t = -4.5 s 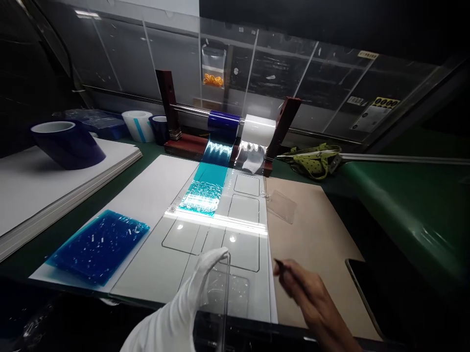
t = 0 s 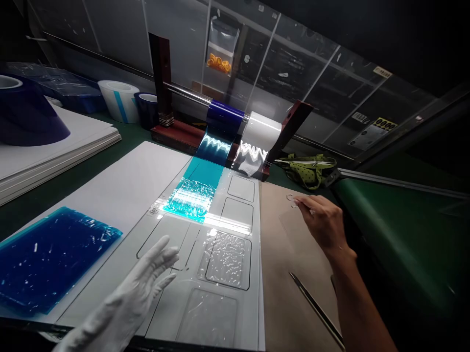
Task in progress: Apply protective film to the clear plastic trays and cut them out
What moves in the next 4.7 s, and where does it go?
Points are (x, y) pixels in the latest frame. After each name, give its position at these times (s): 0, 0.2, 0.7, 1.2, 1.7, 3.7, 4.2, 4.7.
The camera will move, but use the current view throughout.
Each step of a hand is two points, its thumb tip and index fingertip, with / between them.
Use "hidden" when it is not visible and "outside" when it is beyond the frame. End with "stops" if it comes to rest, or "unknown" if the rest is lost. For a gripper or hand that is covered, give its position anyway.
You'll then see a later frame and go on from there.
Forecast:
metal craft knife: (316, 308) (316, 308) (316, 308) (316, 308) (316, 308) (316, 308) (316, 308) (307, 277)
clear plastic tray: (165, 274) (193, 298) (212, 308) (204, 338) (224, 332) hidden hidden (213, 342)
small clear plastic plate: (300, 204) (308, 234) (251, 299) (236, 325) (253, 315) outside hidden hidden
left hand: (131, 288)/(163, 239) (211, 321)/(186, 237) (223, 343)/(207, 249) outside/(200, 271) (220, 345)/(219, 264) unknown
right hand: (295, 201)/(291, 202) (310, 232)/(309, 239) (242, 317)/(248, 302) (242, 307)/(226, 335) (254, 301)/(247, 323) outside outside (304, 277)/(299, 277)

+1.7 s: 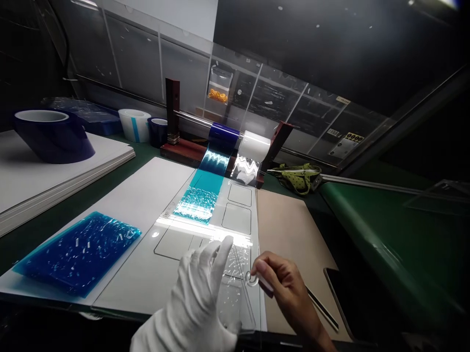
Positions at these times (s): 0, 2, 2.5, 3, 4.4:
metal craft knife: (322, 309) (322, 309) (322, 309) (301, 267) (260, 333)
clear plastic tray: (234, 288) hidden hidden (225, 298) (247, 323)
small clear plastic plate: (254, 278) outside hidden hidden hidden
right hand: (253, 261)/(250, 281) outside outside (298, 266)/(294, 267) outside

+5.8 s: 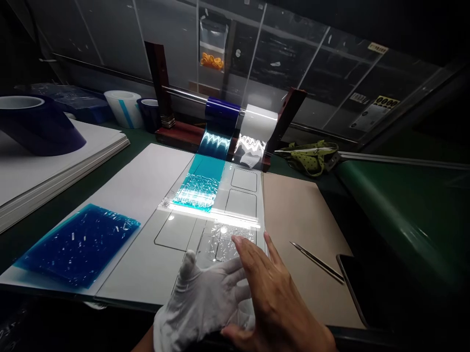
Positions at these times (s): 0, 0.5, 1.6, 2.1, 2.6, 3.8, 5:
metal craft knife: (317, 262) (317, 262) (317, 262) (317, 262) (317, 262) (307, 256) (301, 289)
clear plastic tray: (217, 288) (240, 205) stops
left hand: (191, 251)/(253, 248) (137, 239)/(202, 230) (191, 159)/(192, 166) (189, 189)/(180, 183) (156, 231)/(141, 226) unknown
right hand: (230, 317)/(236, 241) (246, 218)/(249, 184) (238, 224)/(248, 186) (245, 215)/(241, 212) (186, 256)/(183, 277) (305, 250)/(308, 256) (279, 278)/(277, 287)

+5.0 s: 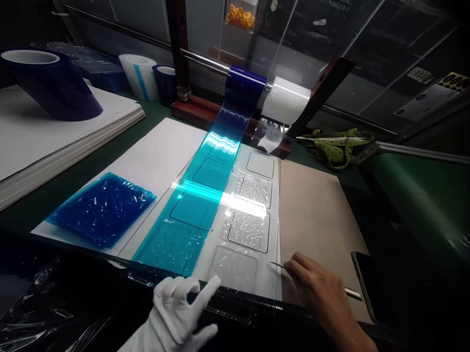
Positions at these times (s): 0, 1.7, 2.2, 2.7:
metal craft knife: (316, 280) hidden (254, 200) (310, 221)

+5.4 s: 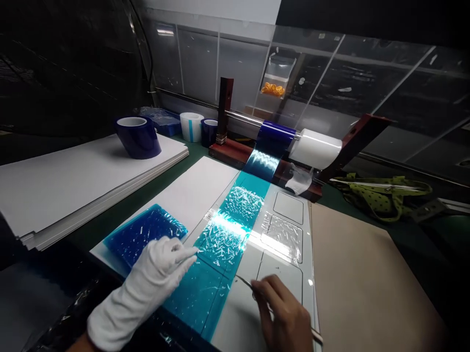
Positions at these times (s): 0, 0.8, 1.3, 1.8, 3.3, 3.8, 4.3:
metal craft knife: (279, 308) (260, 287) (263, 298) (266, 312) (282, 284) (243, 216) (283, 238)
clear plastic tray: (198, 296) (198, 296) (196, 296) (193, 304) (149, 236) (143, 239) (143, 239)
left hand: (197, 252)/(195, 253) (153, 302)/(140, 324) (163, 310)/(152, 337) (160, 300)/(149, 328) (146, 227)/(143, 224) (206, 217)/(214, 214) (211, 216)/(211, 215)
right hand: (262, 292)/(251, 288) (244, 278)/(234, 284) unknown

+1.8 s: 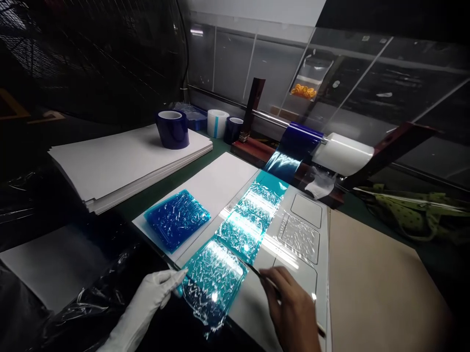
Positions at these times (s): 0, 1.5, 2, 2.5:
metal craft knife: (283, 296) (299, 276) (262, 211) (301, 237)
clear plastic tray: (213, 281) (180, 216) (174, 217) (174, 217)
left hand: (188, 270)/(176, 292) (181, 206)/(177, 204) (227, 207)/(233, 206) (232, 206)/(231, 206)
right hand: (266, 277)/(258, 277) (279, 257)/(275, 257) (251, 204)/(247, 208) (287, 226)/(282, 235)

